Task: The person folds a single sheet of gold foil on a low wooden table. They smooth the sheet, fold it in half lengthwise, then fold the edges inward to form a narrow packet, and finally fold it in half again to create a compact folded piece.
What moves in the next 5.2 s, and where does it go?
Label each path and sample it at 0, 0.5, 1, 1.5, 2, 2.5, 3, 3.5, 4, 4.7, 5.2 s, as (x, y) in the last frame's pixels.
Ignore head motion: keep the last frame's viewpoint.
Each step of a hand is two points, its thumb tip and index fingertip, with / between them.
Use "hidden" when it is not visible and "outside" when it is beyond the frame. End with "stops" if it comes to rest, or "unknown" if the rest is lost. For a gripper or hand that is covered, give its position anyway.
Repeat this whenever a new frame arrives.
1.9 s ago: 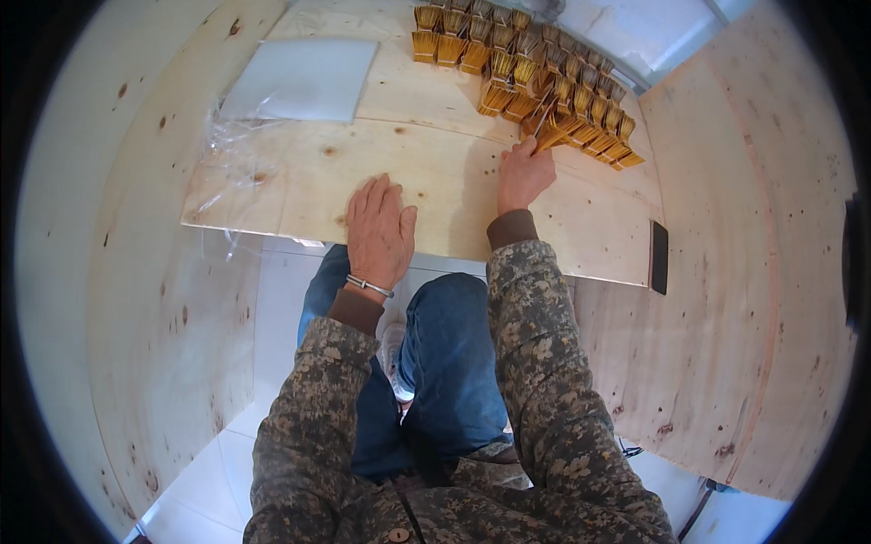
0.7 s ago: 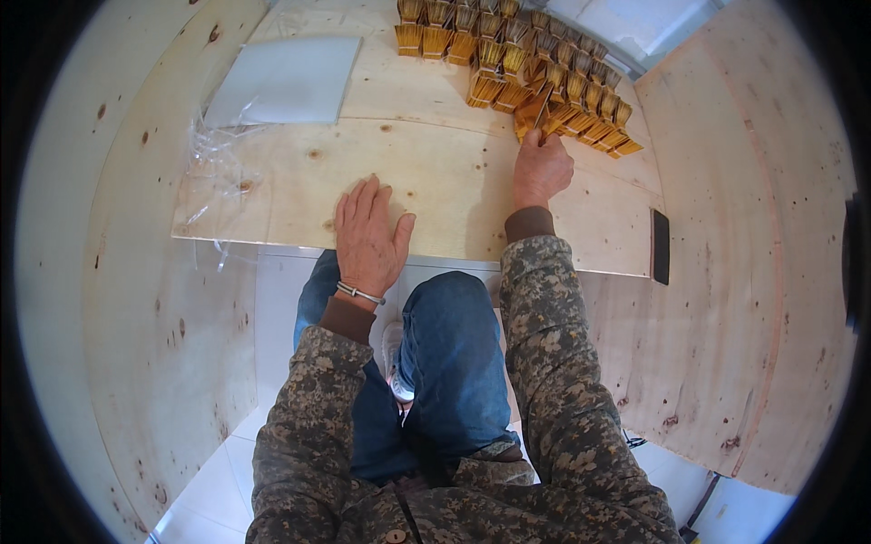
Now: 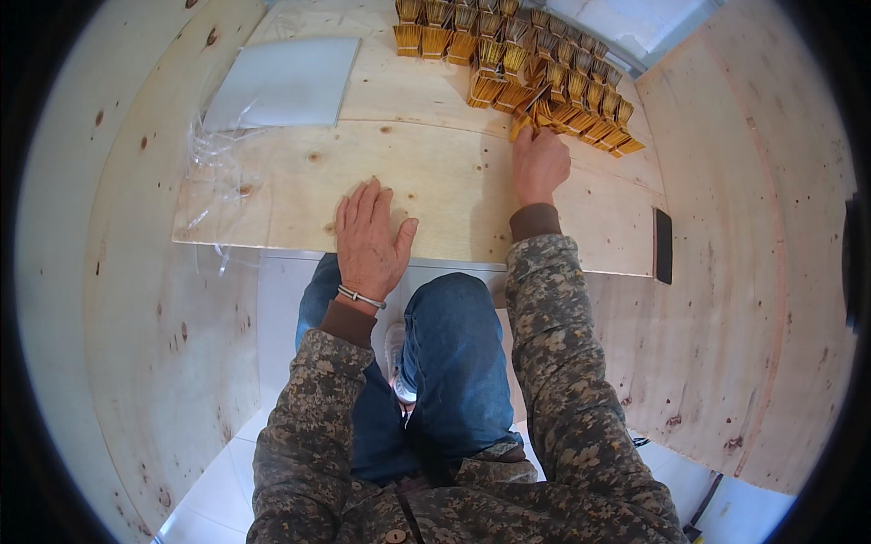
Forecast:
gold foil sheet with white backing: (286, 82) (286, 82) (286, 82) (286, 82) (287, 84) (294, 74) (350, 145) (429, 203) (445, 205) (441, 201) (443, 192)
left hand: (411, 221)/(388, 190) (411, 223)/(388, 191) (391, 215)/(382, 190) (300, 138)/(304, 100) (295, 128)/(300, 111) (293, 104)/(293, 93) (375, 213)/(384, 191) (354, 260)/(370, 220) (372, 195)/(336, 159) (432, 241)/(396, 203) (432, 239)/(389, 201)
right hand: (525, 123)/(532, 139) (520, 120)/(529, 139) (395, 264)/(410, 276) (372, 280)/(386, 288) (369, 276)/(384, 286) (369, 277)/(385, 286) (435, 235)/(462, 193) (511, 265)/(502, 249) (528, 222)/(542, 202) (532, 225)/(547, 203) (532, 221)/(532, 207)

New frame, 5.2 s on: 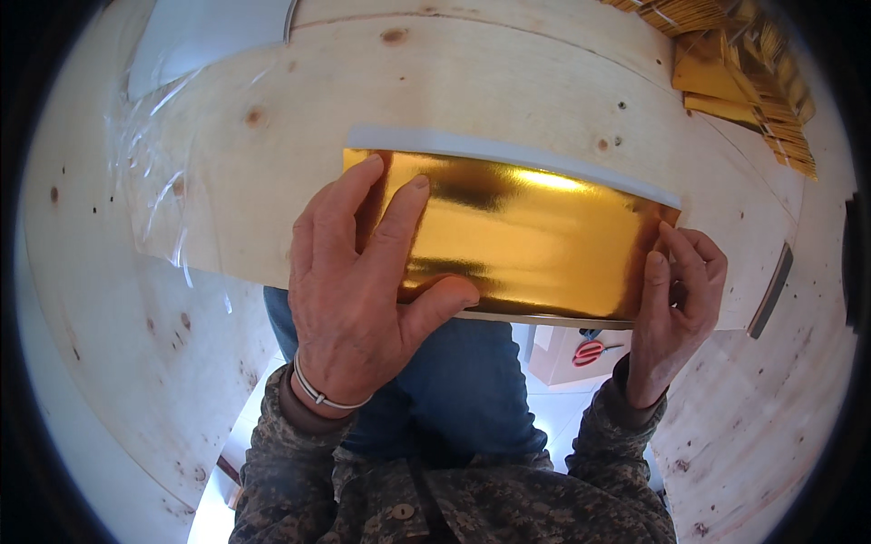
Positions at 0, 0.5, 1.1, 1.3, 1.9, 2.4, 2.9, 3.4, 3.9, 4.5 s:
gold foil sheet with white backing: (512, 231) (496, 216) (486, 217) (482, 214) (480, 218) (496, 205) (575, 207) (590, 209) (588, 209) (611, 196)
left hand: (478, 291)/(404, 191) (461, 306)/(403, 198) (470, 304)/(408, 190) (473, 302)/(407, 188) (478, 309)/(414, 183) (462, 300)/(387, 186) (454, 301)/(373, 180) (443, 302)/(364, 176) (445, 302)/(360, 175) unknown
right hand: (656, 251)/(664, 226) (662, 253)/(667, 227) (658, 266)/(674, 225) (654, 275)/(672, 219) (654, 277)/(677, 220) (628, 275)/(665, 224) (615, 280)/(663, 225) (630, 303)/(657, 228) (620, 293)/(656, 223) (617, 290)/(657, 217)

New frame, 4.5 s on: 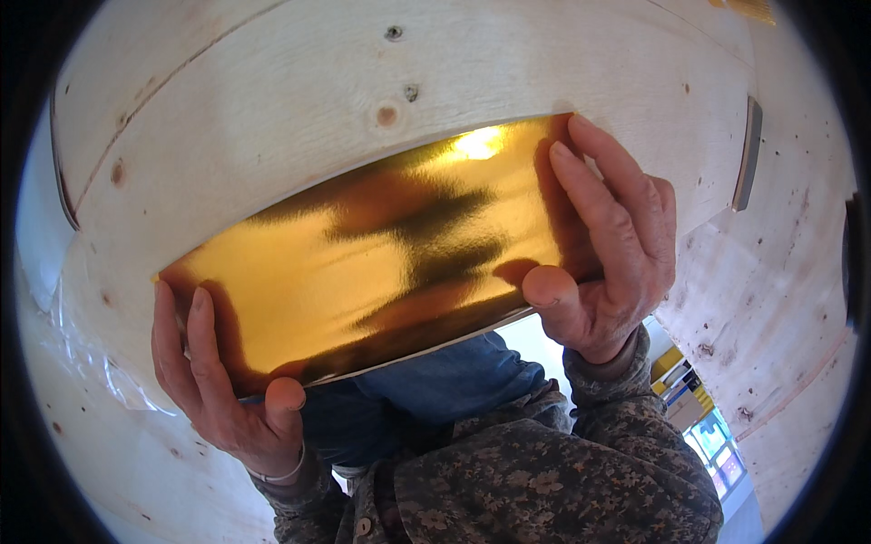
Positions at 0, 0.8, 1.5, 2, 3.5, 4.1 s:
gold foil sheet with white backing: (377, 254) (343, 266) (413, 225) (363, 250) (361, 249) (342, 275)
right hand: (509, 299)/(553, 147) (576, 239)/(584, 133) (601, 234)/(594, 129) (603, 232)/(597, 129) (601, 230)/(597, 129) (538, 249)/(570, 143)

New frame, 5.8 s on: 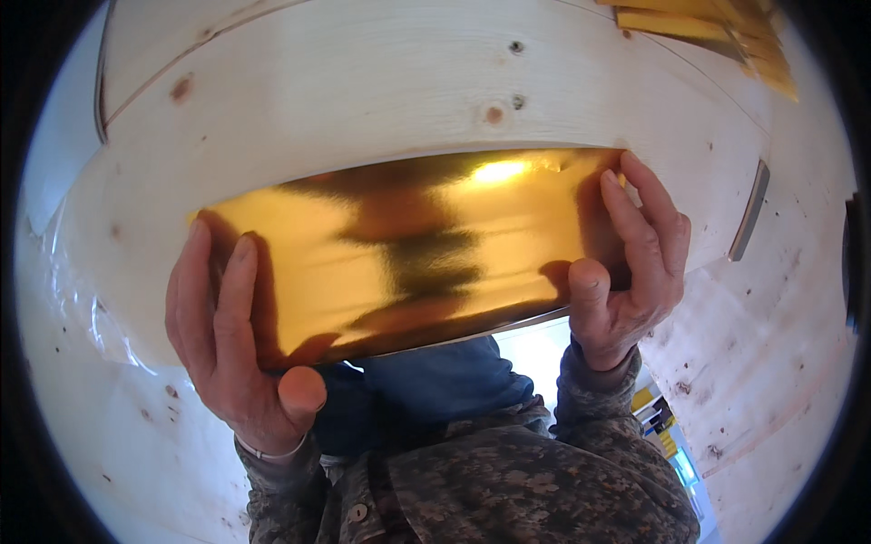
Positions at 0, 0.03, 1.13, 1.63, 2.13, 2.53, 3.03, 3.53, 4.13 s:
gold foil sheet with white backing: (415, 250) (414, 252) (422, 161) (410, 146) (368, 148) (365, 183) (376, 155) (418, 239) (418, 200)
left hand: (335, 379)/(236, 247) (331, 387)/(238, 248) (329, 172)/(253, 160) (316, 167)/(254, 150) (552, 303)/(493, 214) (406, 300)/(274, 276) (400, 283)/(301, 223) (359, 245)/(314, 193) (349, 257)/(298, 226)
right hand: (546, 268)/(603, 175) (548, 269)/(602, 175) (466, 164)/(563, 150) (446, 159)/(559, 135) (496, 133)/(563, 122) (457, 150)/(573, 126) (473, 133)/(580, 109) (285, 372)/(283, 295) (438, 268)/(546, 212)

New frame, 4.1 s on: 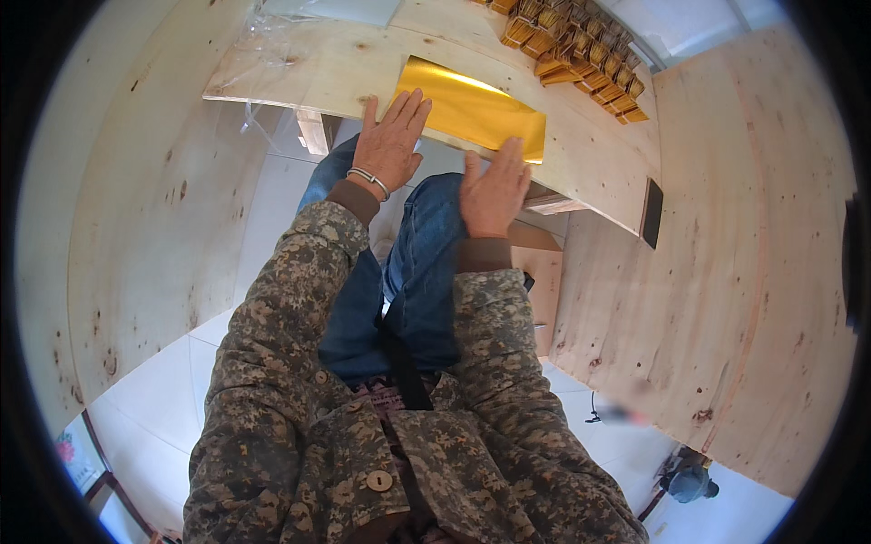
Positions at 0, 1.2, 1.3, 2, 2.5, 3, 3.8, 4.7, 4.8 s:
gold foil sheet with white backing: (472, 112) (470, 113) (468, 113) (466, 106) (470, 111) (470, 110) (466, 104) (480, 123) (489, 137)
left hand: (415, 151)/(427, 101) (405, 141)/(412, 115) (409, 140)/(413, 111) (411, 124)/(413, 106) (414, 124)/(419, 100) (433, 139)/(430, 115) (417, 93)/(401, 79) (447, 110)/(446, 97) (456, 114)/(449, 100)
right hand: (465, 153)/(515, 139) (430, 161)/(449, 131) (432, 157)/(452, 129) (462, 130)/(466, 122) (459, 147)/(464, 139) (468, 134)/(474, 128) (454, 166)/(456, 145) (501, 111)/(505, 111) (511, 122)/(517, 124)

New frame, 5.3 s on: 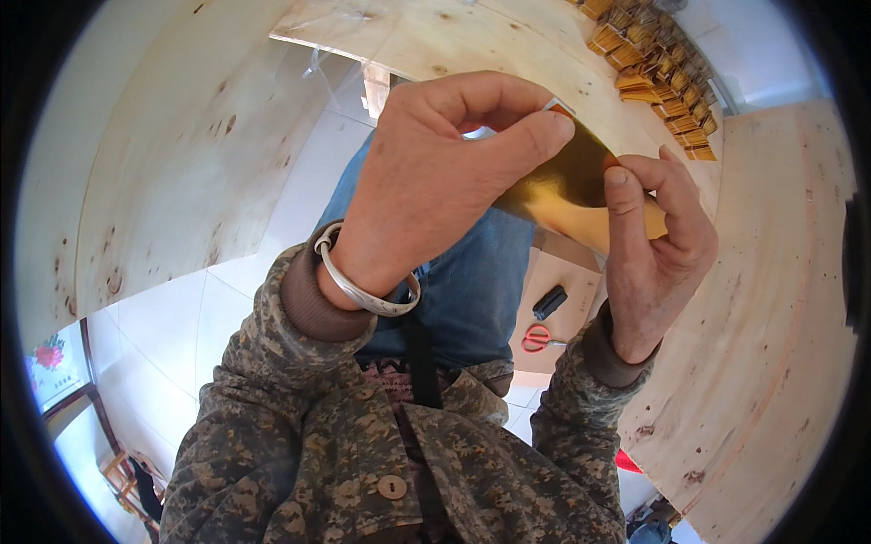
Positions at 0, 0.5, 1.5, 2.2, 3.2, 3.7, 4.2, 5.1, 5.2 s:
gold foil sheet with white backing: (572, 184) (564, 184) (554, 187) (548, 187) (557, 155) (556, 116) (554, 113) (570, 116) (570, 116)
right hand: (608, 167)/(614, 172) (602, 167)/(609, 173) (591, 167)/(601, 174) (582, 168)/(592, 174) (610, 145)/(612, 148) (584, 101)/(592, 109) (585, 98)/(597, 99) (542, 117)/(548, 87) (541, 117)/(547, 85)

